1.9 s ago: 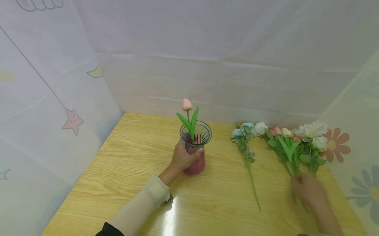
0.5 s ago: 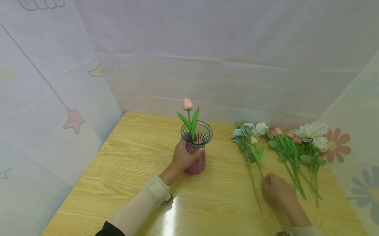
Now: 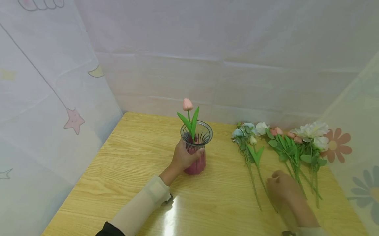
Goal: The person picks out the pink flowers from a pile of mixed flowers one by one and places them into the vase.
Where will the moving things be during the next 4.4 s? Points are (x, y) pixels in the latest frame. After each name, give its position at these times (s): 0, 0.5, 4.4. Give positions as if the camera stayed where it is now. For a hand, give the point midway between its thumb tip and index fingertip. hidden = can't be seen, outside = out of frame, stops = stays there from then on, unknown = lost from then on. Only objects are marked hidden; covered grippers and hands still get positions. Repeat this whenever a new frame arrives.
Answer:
right hand: (275, 177) (290, 177) (337, 195)

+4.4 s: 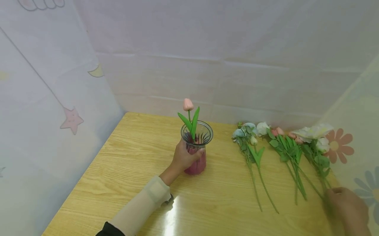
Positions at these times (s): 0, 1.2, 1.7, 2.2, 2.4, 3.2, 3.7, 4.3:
white rose: (281, 150) (281, 150) (282, 150) (282, 150) (282, 148) (271, 157) (268, 159) (268, 160)
right hand: (339, 196) (305, 177) (313, 186) (310, 176) (310, 174) (283, 177) (276, 179) (288, 175)

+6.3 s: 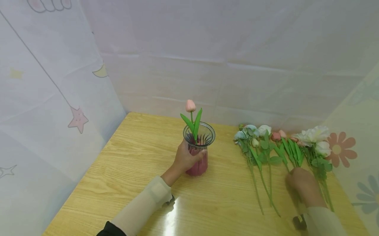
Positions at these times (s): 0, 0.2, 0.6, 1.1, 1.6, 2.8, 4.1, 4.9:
deep pink tulip: (285, 162) (286, 162) (289, 161) (290, 161) (296, 160) (294, 138) (287, 127) (278, 121)
right hand: (295, 179) (294, 178) (295, 177) (294, 173) (298, 168) (286, 154) (278, 144) (269, 138)

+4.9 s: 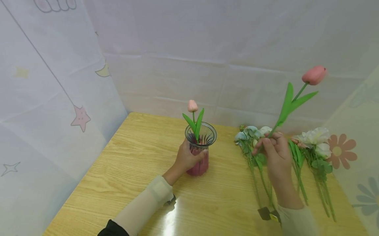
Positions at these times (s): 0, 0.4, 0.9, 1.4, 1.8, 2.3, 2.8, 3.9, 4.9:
deep pink tulip: (280, 121) (273, 116) (264, 108) (257, 101) (251, 97) (242, 96) (228, 97) (204, 116) (194, 136)
right hand: (270, 138) (263, 134) (252, 127) (245, 119) (239, 114) (230, 112) (218, 115) (208, 120) (218, 123)

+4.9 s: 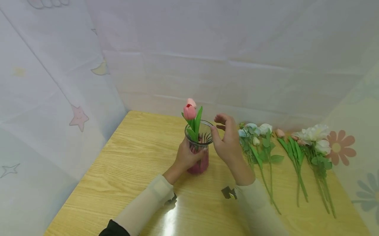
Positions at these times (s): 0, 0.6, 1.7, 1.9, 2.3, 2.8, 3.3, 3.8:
right hand: (218, 121) (233, 128) (261, 141) (267, 144) (278, 149) (293, 160) (301, 166) (306, 173)

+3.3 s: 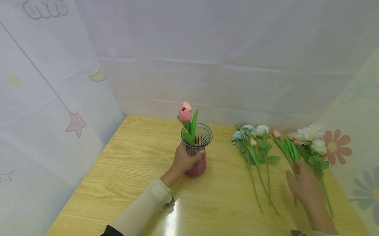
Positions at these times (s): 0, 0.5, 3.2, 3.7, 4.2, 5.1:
right hand: (297, 166) (302, 172) unknown

